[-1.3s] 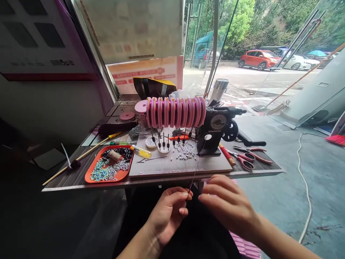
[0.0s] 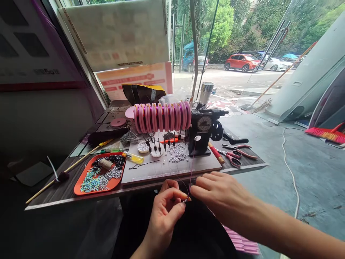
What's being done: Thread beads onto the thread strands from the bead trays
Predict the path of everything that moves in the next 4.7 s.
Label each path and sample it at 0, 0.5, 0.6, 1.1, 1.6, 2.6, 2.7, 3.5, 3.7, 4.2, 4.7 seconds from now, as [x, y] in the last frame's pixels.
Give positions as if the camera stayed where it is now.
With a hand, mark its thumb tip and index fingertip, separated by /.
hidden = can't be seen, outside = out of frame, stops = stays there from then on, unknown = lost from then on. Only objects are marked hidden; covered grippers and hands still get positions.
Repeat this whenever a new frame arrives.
thread strand with black beads and swivel: [188, 199] [188, 200] [189, 200] [187, 200] [188, 201] [187, 196] [188, 197] [179, 189] [159, 193] [136, 177] [155, 203]
left hand: [185, 203]/[188, 201] [189, 200]/[189, 203] [191, 201]/[190, 204] [187, 207]/[188, 202] [186, 212]/[187, 203] [192, 197]/[188, 201] [192, 198]/[189, 202] [182, 187]/[180, 196] [163, 193]/[158, 204] [136, 173]/[129, 187] [151, 197]/[152, 198]
right hand: [201, 194]/[201, 204] [201, 199]/[198, 203] [200, 200]/[196, 203] [189, 187]/[190, 195] [188, 191]/[187, 201] [200, 185]/[201, 196] [203, 178]/[203, 191] [194, 178]/[195, 190] [173, 186]/[171, 190] [149, 182]/[149, 185] [172, 193]/[171, 194]

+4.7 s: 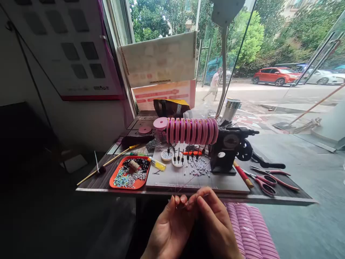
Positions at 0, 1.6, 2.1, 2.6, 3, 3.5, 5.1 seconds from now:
pink-handled pliers: [274, 175] [274, 175] [277, 176] [231, 213] [179, 257] [178, 257] [285, 180]
thread strand with black beads and swivel: [182, 204] hidden hidden [152, 253] [152, 255] [153, 256] hidden
right hand: [198, 198]/[196, 199] [189, 198]/[195, 206] [273, 168]/[275, 176] unknown

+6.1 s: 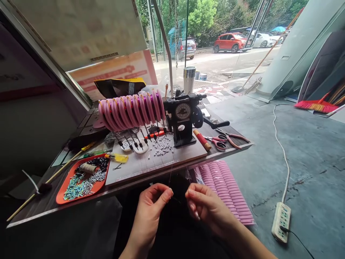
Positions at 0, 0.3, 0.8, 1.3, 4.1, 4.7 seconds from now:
pink-handled scissors: [217, 141] [217, 141] [217, 141] [217, 141] outside outside
red and yellow tube: [202, 141] [202, 141] [201, 140] [101, 237] [184, 164] [184, 164]
thread strand with black beads and swivel: [171, 192] [170, 196] hidden hidden [116, 254] [109, 258]
left hand: [173, 188]/[171, 194] [168, 195]/[168, 200] unknown
right hand: [188, 191]/[190, 199] [188, 188]/[188, 190] [206, 143]/[202, 139] [128, 233]/[110, 224] outside/[170, 251] [158, 250]/[156, 247]

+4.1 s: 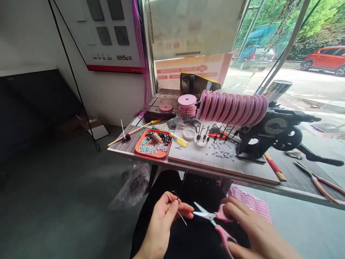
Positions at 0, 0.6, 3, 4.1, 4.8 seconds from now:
pink-handled scissors: [217, 222] [202, 211] [294, 173] stops
long metal needle: [178, 211] [173, 215] [181, 210] [179, 218] [181, 208]
thread strand with black beads and swivel: [178, 199] [175, 198] [180, 199] [181, 202] [185, 190]
left hand: [179, 198]/[178, 204] [175, 200]/[177, 207] [179, 199]/[180, 204] [181, 201]/[184, 210] [183, 204]/[183, 204]
right hand: [221, 236]/[219, 228] [210, 220]/[211, 216] [263, 179]/[265, 181] [179, 193]/[181, 202] [188, 180]/[190, 187]

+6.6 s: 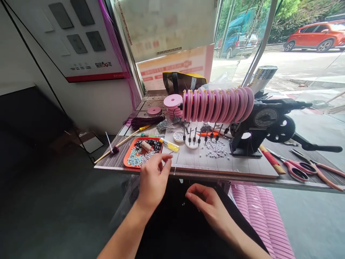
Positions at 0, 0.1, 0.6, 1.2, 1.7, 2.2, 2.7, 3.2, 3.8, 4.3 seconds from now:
thread strand with black beads and swivel: [184, 199] [186, 200] [181, 193] [184, 140] [182, 193] [182, 230] [184, 233] [184, 235] [183, 134] [185, 167]
left hand: [170, 160]/[173, 159] [170, 149]/[173, 147] [182, 139]/[183, 133] [188, 142]/[191, 148] [185, 191]/[192, 202] [184, 215]/[190, 229] [190, 236]/[195, 222] [187, 242]/[193, 226] [187, 131]/[190, 134] [192, 162]/[192, 171]
right hand: [186, 192]/[190, 202] [185, 192]/[189, 201] [182, 191]/[180, 196] [203, 155]/[197, 152] [184, 130]/[183, 132] [185, 132]/[184, 135] [184, 130]/[186, 134] [183, 128]/[185, 134] [183, 130]/[184, 131] [184, 131]/[184, 136]

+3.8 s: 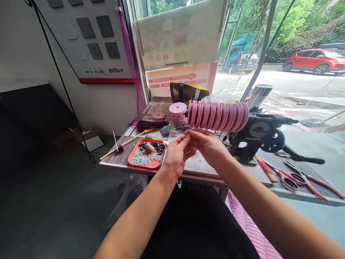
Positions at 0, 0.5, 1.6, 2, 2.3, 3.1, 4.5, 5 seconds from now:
thread strand with black beads and swivel: [188, 137] [188, 164] [181, 215] [180, 216] [180, 217] [179, 215] [188, 198] [184, 200]
left hand: [192, 134]/[193, 137] [194, 161]/[194, 169] [185, 197]/[186, 207] [184, 200]/[186, 211] [183, 202]/[185, 212] [181, 203]/[182, 210] [192, 186]/[191, 194] [186, 191]/[188, 193]
right hand: [189, 132]/[189, 134] [189, 133]/[189, 138] [188, 135]/[187, 138] [187, 133]/[187, 137] [188, 134]/[187, 138] [187, 133]/[187, 137] [187, 148]/[191, 152] [183, 181]/[184, 187]

